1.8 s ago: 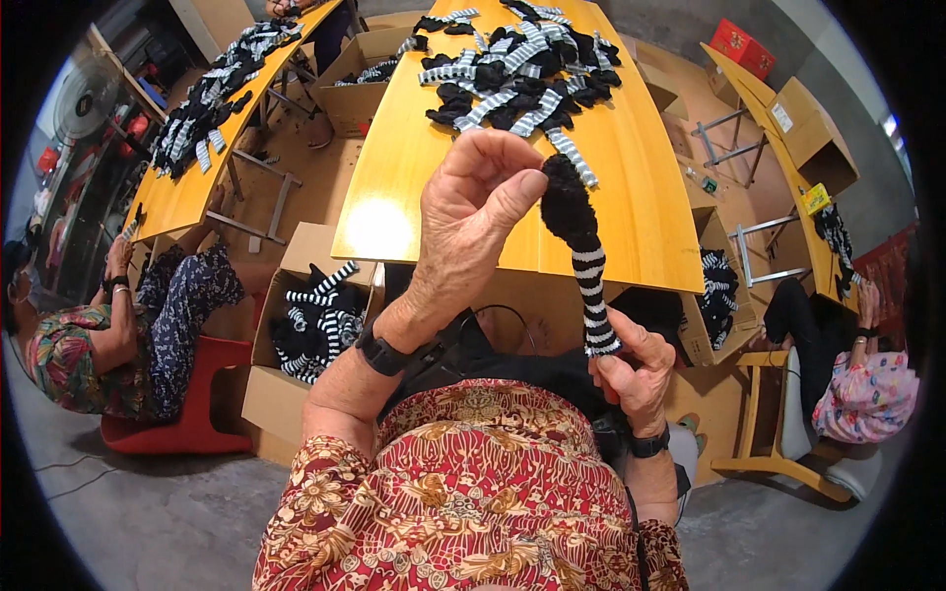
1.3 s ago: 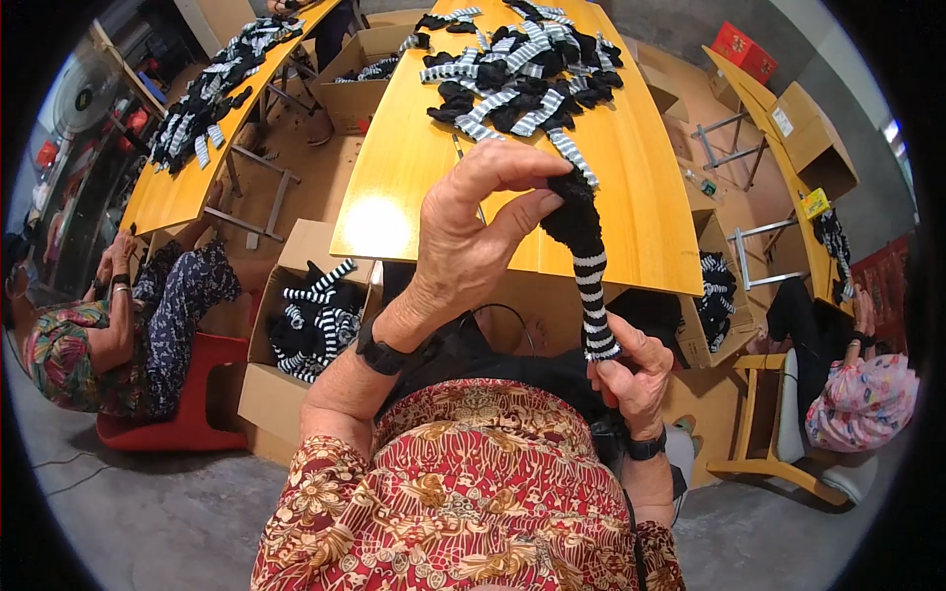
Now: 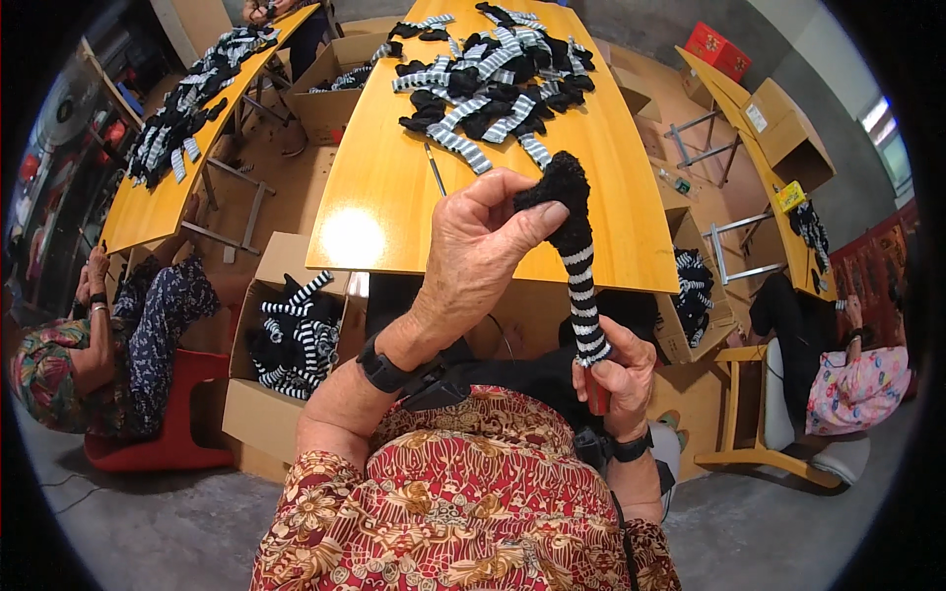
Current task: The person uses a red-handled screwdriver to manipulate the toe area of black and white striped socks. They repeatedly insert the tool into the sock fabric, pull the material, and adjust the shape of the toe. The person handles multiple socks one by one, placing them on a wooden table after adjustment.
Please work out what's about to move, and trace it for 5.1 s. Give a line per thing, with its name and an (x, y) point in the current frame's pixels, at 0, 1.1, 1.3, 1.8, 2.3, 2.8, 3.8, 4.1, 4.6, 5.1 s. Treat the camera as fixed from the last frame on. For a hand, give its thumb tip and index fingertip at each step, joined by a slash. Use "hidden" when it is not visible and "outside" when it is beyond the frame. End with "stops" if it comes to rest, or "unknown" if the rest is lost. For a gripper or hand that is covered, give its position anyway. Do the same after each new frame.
black and white striped sock: (576, 254) (532, 235) (545, 241) (513, 220) (513, 219) (512, 221) (519, 255) (509, 270) (534, 257) (551, 246)
red-handled screwdriver: (596, 387) (567, 360) (565, 359) (547, 330) (548, 334) (555, 321) (579, 366) (582, 373) (603, 371) (593, 366)
left hand: (555, 213)/(552, 196) (476, 168)/(490, 170) (512, 200)/(517, 199) (489, 194)/(489, 202) (492, 171)/(501, 164) (496, 206)/(504, 201) (468, 214)/(476, 156) (484, 227)/(490, 206) (515, 224)/(512, 219) (518, 211)/(526, 192)
right hand: (596, 365)/(592, 315) (563, 365)/(573, 313) (566, 361)/(573, 310) (541, 322)/(543, 273) (542, 333)/(551, 283) (548, 328)/(550, 275) (577, 372)/(568, 320) (582, 379)/(567, 329) (600, 371)/(585, 326) (598, 369)/(592, 324)

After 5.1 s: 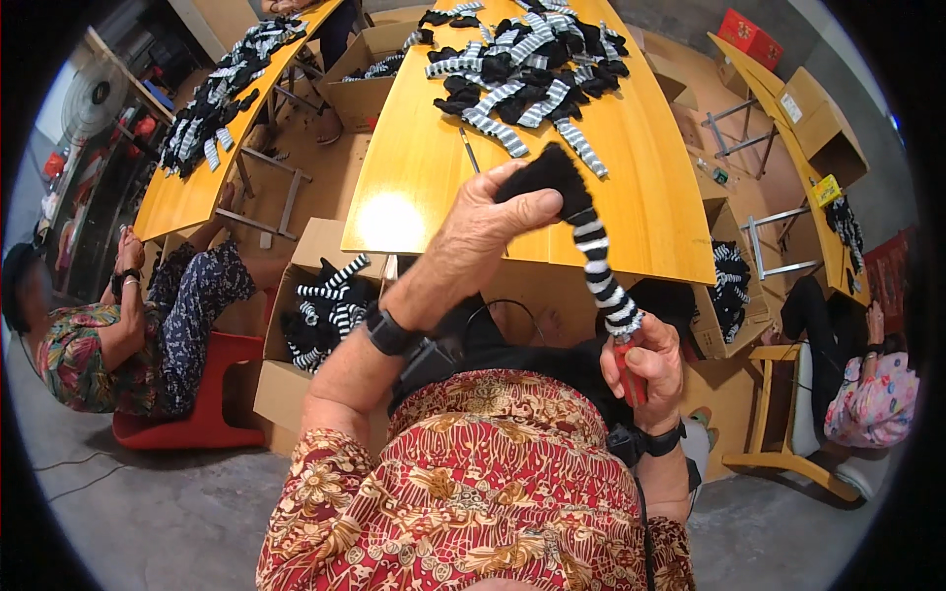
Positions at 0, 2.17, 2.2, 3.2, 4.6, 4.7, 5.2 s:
black and white striped sock: (587, 229) (588, 226) (586, 224) (554, 219) (508, 219) (518, 228) (516, 242)
red-handled screwdriver: (627, 355) (640, 350) (640, 351) (594, 328) (551, 176) stops
left hand: (552, 193)/(561, 174) (573, 194)/(571, 189) (572, 191)/(570, 186) (536, 174)/(557, 164) (523, 185)/(519, 151) (537, 192)/(535, 156) (541, 210)/(551, 210)
right hand: (632, 358)/(627, 310) (650, 347)/(646, 303) (651, 347)/(646, 304) (599, 328)/(600, 288) (577, 198)/(570, 182) (566, 194)/(558, 189) (551, 193)/(552, 177)

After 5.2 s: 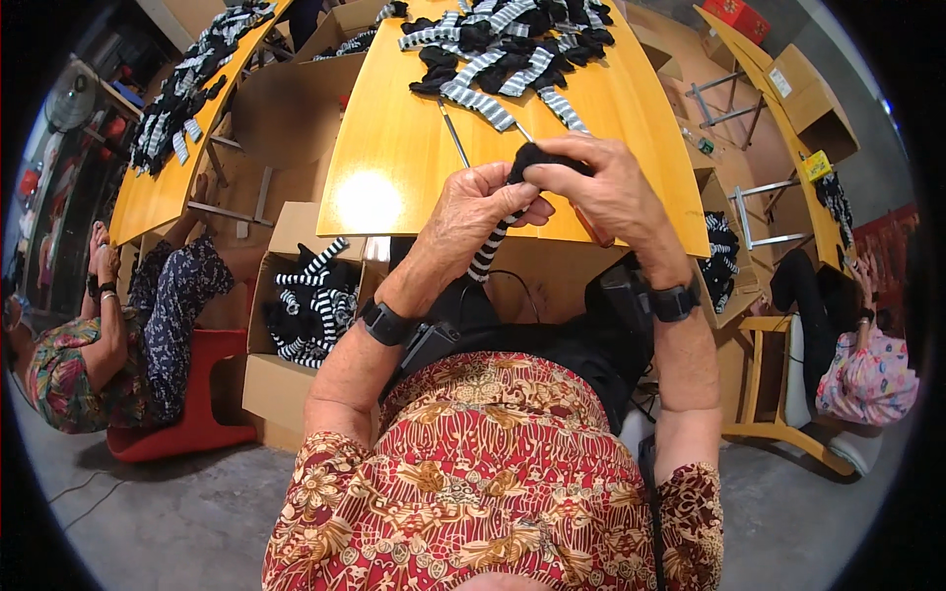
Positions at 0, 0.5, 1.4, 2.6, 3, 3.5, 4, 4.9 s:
inside-out grey striped sock: (559, 106) (559, 106) (572, 110) (535, 186) (534, 199) (477, 164) (490, 162) (500, 168)
left hand: (533, 183)/(542, 183) (484, 248)/(501, 245) (302, 285)/(292, 266) (496, 211)/(509, 198) (504, 217)/(513, 195) (472, 167)/(478, 161) (487, 175)/(491, 175) (508, 190)/(507, 191)
right hand: (544, 165)/(543, 148) (556, 152)/(558, 164) (604, 124)/(601, 122) (556, 185)/(540, 194) (533, 203)/(527, 191) (495, 151)/(496, 141) (501, 179)/(507, 182) (523, 200)/(525, 199)

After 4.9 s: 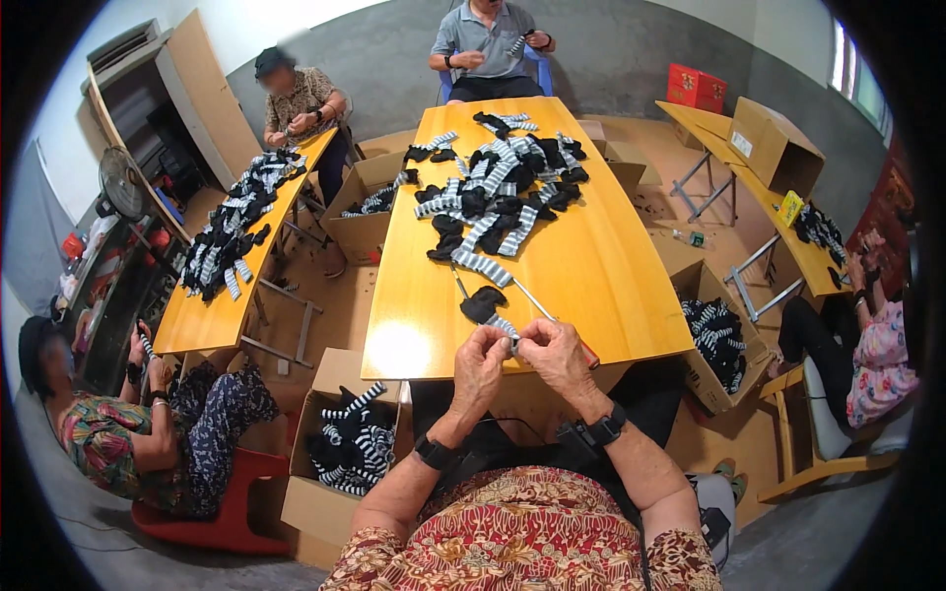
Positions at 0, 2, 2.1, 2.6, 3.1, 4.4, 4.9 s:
inside-out grey striped sock: (498, 321) (510, 318) (521, 328) (520, 328) (508, 323) (505, 315) (519, 326)
right hand: (521, 342)/(523, 341) (542, 338)/(539, 334) (543, 348)/(540, 346) (536, 332)/(534, 336) (533, 325)/(532, 325) (522, 330)/(519, 331) (523, 331)/(524, 331)

